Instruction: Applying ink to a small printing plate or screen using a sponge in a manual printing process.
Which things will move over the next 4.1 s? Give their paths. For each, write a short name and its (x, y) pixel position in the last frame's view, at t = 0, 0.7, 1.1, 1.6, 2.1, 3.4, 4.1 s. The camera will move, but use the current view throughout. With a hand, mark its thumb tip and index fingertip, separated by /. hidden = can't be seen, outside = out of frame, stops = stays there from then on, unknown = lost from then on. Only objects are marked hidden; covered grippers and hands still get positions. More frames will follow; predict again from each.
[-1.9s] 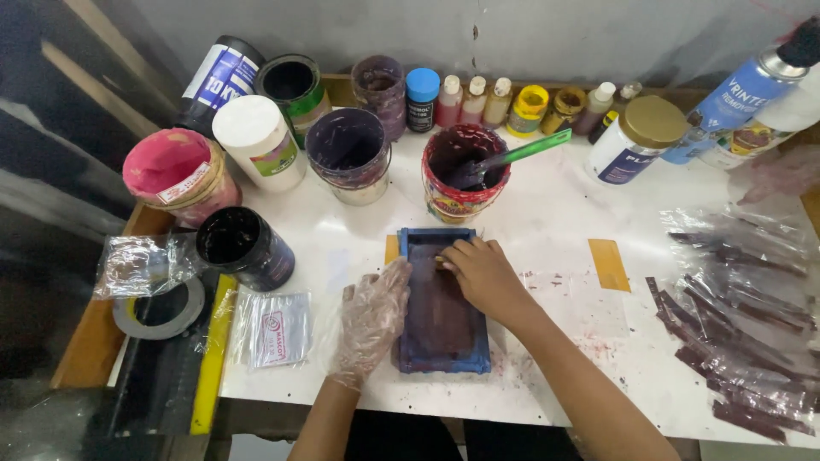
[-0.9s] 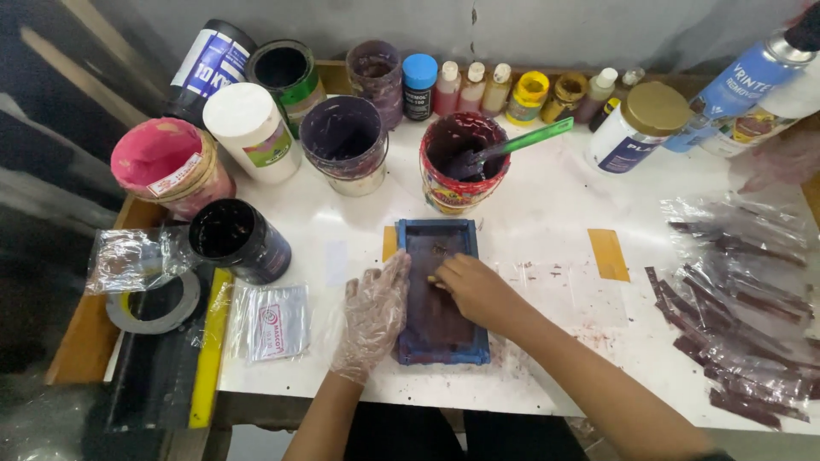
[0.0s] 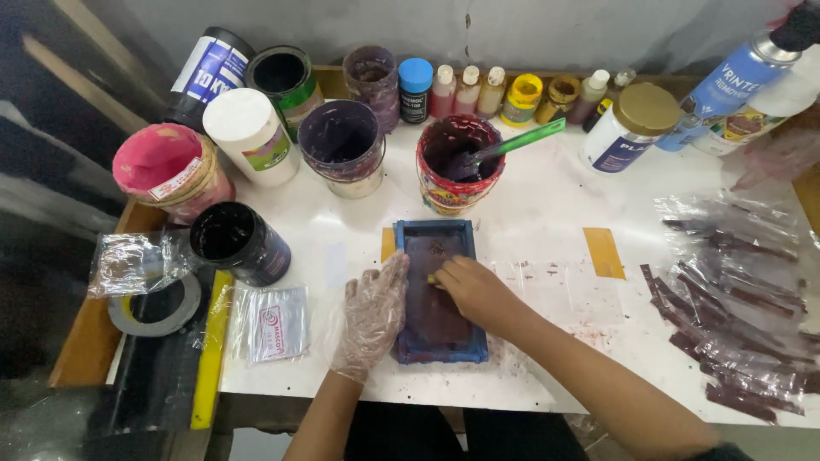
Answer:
small yellow sponge squeegee: (438, 278) (434, 255) (439, 311) (437, 257) (437, 312) (436, 255) (438, 281)
right hand: (441, 283)/(436, 279) (437, 252)/(433, 248) (436, 313)/(437, 306) (438, 257)/(438, 252) (439, 324)/(435, 315) (437, 258)/(436, 257) (453, 282)/(438, 273)

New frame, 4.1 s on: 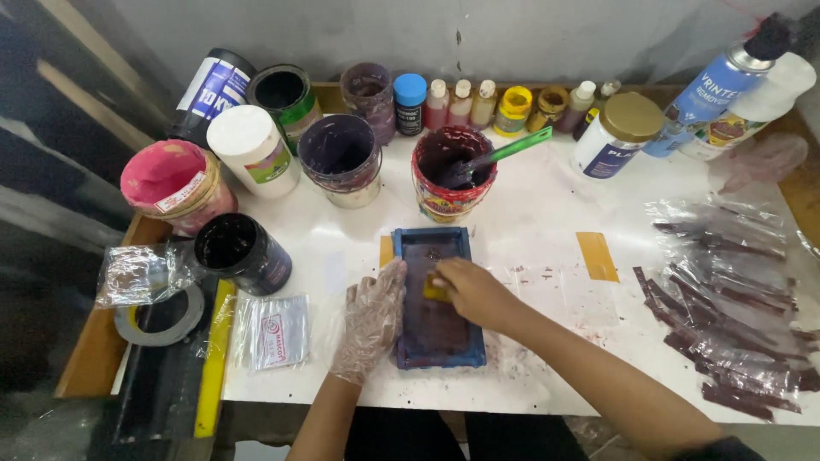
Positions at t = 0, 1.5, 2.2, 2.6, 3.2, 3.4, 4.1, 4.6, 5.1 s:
small yellow sponge squeegee: (436, 288) (440, 341) (436, 323) (446, 263) (434, 299) (438, 331) (443, 336) (430, 259) (432, 305)
right hand: (451, 289)/(436, 280) (446, 349)/(439, 350) (437, 327)/(434, 320) (451, 269)/(448, 264) (436, 304)/(433, 295) (440, 338)/(434, 333) (444, 348)/(441, 346) (439, 253)/(432, 252) (431, 306)/(428, 301)

